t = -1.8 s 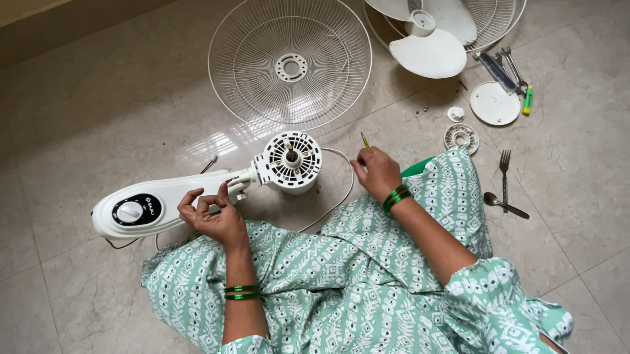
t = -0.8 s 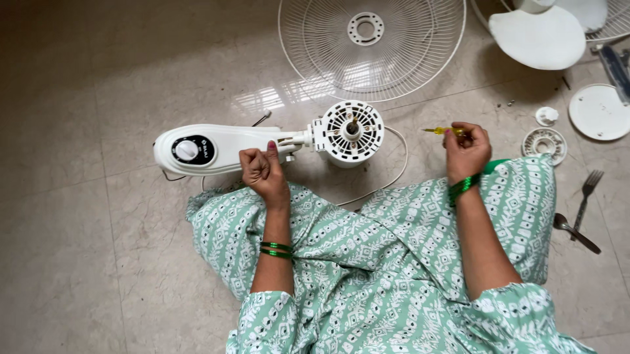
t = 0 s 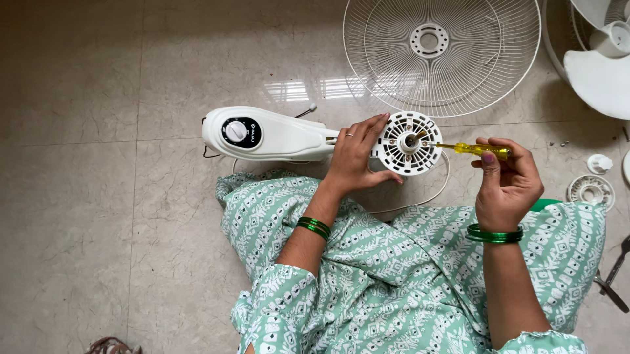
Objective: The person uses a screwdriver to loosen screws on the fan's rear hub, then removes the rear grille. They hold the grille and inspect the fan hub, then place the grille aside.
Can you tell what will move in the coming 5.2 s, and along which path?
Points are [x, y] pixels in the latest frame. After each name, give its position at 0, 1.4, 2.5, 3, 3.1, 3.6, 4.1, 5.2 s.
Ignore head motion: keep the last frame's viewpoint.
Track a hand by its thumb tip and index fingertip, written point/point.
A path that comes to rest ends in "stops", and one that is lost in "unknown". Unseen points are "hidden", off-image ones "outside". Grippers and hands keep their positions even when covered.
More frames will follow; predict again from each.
yellow screwdriver: [471, 148] [447, 136] [454, 122] [444, 136] [439, 139] [444, 135] [436, 142] [424, 141]
right hand: [487, 147]/[493, 139] [448, 130]/[456, 117] [450, 123]/[454, 98] [450, 143]/[450, 127] [449, 135]/[456, 128] [451, 143]/[476, 138] [436, 150]/[458, 142] [445, 143]/[457, 142]

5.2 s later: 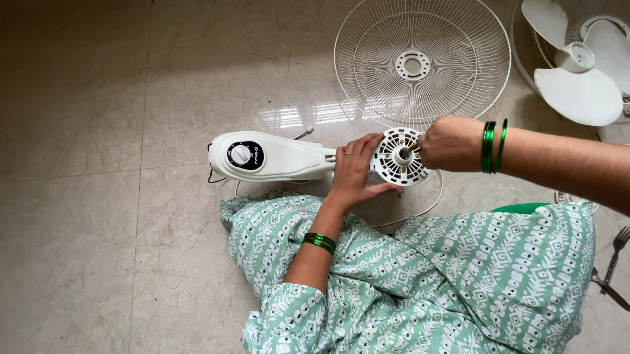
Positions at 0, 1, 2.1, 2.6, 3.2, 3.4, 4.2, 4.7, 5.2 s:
yellow screwdriver: [419, 152] [431, 126] [430, 126] [429, 126] [416, 136] [412, 137] [403, 150] stops
left hand: [399, 194]/[380, 134] [400, 194]/[380, 132] [401, 195]/[381, 131] [401, 195]/[382, 132] [402, 197]/[371, 125] [401, 198]/[368, 124] [402, 196]/[373, 125] stops
right hand: [438, 154]/[450, 152] [429, 135]/[429, 125] [428, 136]/[428, 125] [428, 137]/[427, 125] [432, 132]/[429, 128] [436, 136]/[432, 129] [406, 157]/[411, 149] stops

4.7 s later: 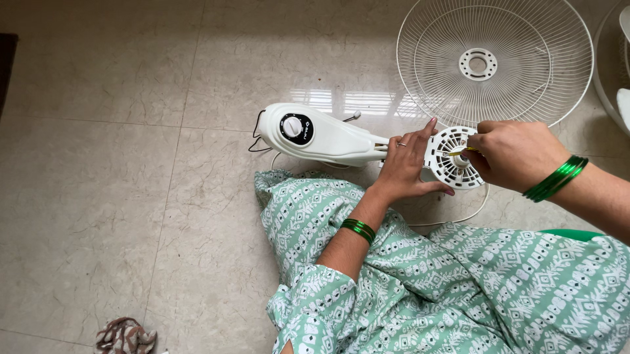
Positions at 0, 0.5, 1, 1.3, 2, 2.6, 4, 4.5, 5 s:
yellow screwdriver: [463, 151] [464, 150] [465, 149] [465, 149] [457, 150] [453, 150] [528, 173] [502, 190] [497, 186]
left hand: [451, 201]/[434, 121] [452, 200]/[435, 120] [451, 200]/[435, 120] [452, 200]/[435, 120] [452, 202]/[435, 120] [451, 199]/[433, 119] [455, 194]/[444, 126] [468, 156]/[474, 150] [470, 152]/[473, 150]
right hand: [466, 154]/[479, 152] [468, 157]/[479, 153] [468, 156]/[482, 150] [467, 156]/[481, 150] [465, 156]/[476, 149] [470, 158]/[471, 148] [519, 183]/[528, 163] [493, 193]/[497, 181] [489, 191]/[494, 179]

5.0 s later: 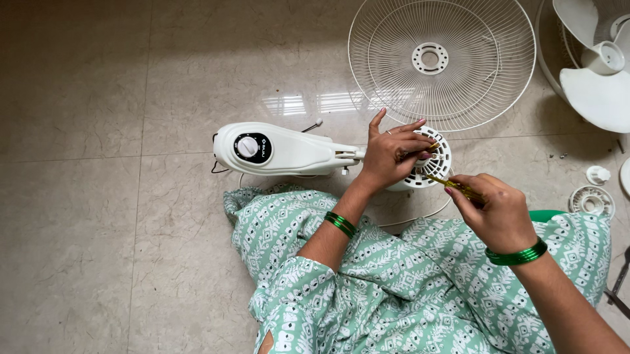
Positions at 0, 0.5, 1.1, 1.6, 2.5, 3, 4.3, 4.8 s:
yellow screwdriver: [456, 186] [446, 169] [433, 170] [437, 176] [457, 190] [449, 188] [433, 171] [435, 172]
right hand: [450, 192]/[453, 179] [440, 173]/[445, 166] [455, 176]/[454, 181] [455, 186]/[441, 163] [454, 196]/[459, 180] [450, 197]/[449, 179] [434, 169]/[446, 165] [427, 174]/[440, 150]

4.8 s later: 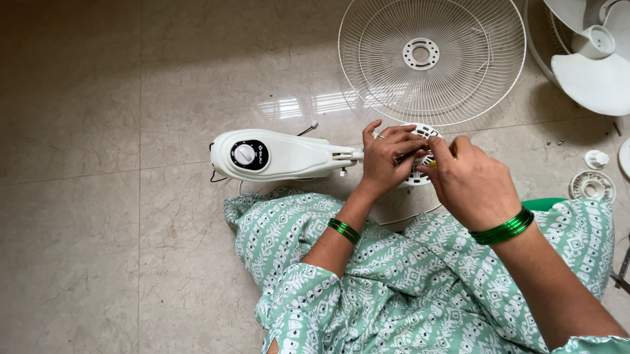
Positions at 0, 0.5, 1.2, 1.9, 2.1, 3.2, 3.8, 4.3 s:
right hand: [424, 168]/[436, 143] [432, 171]/[438, 150] [450, 166]/[450, 141] [450, 160]/[455, 148] [445, 158]/[454, 142] [444, 163]/[436, 145] [446, 157]/[442, 137] [453, 160]/[451, 148]

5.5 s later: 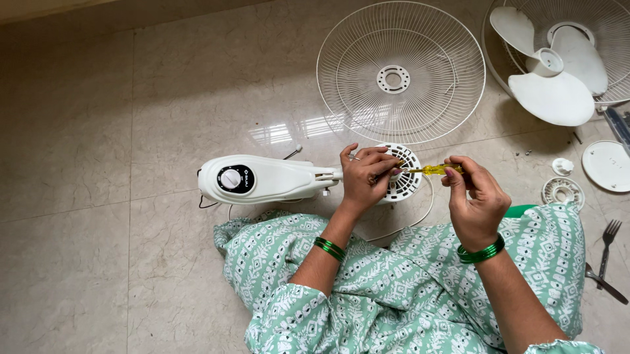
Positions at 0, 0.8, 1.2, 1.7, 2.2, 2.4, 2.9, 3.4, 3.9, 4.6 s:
yellow screwdriver: [436, 170] [433, 169] [432, 170] [427, 162] [423, 161] [422, 161] [426, 159] [425, 164] [429, 161] [430, 167]
right hand: [450, 167]/[453, 156] [448, 168]/[451, 156] [446, 168]/[450, 155] [437, 156]/[441, 140] [436, 156]/[436, 145] [429, 165]/[436, 150] [440, 158]/[435, 143] [432, 162]/[433, 148] [431, 163]/[439, 146] [445, 169]/[442, 155]

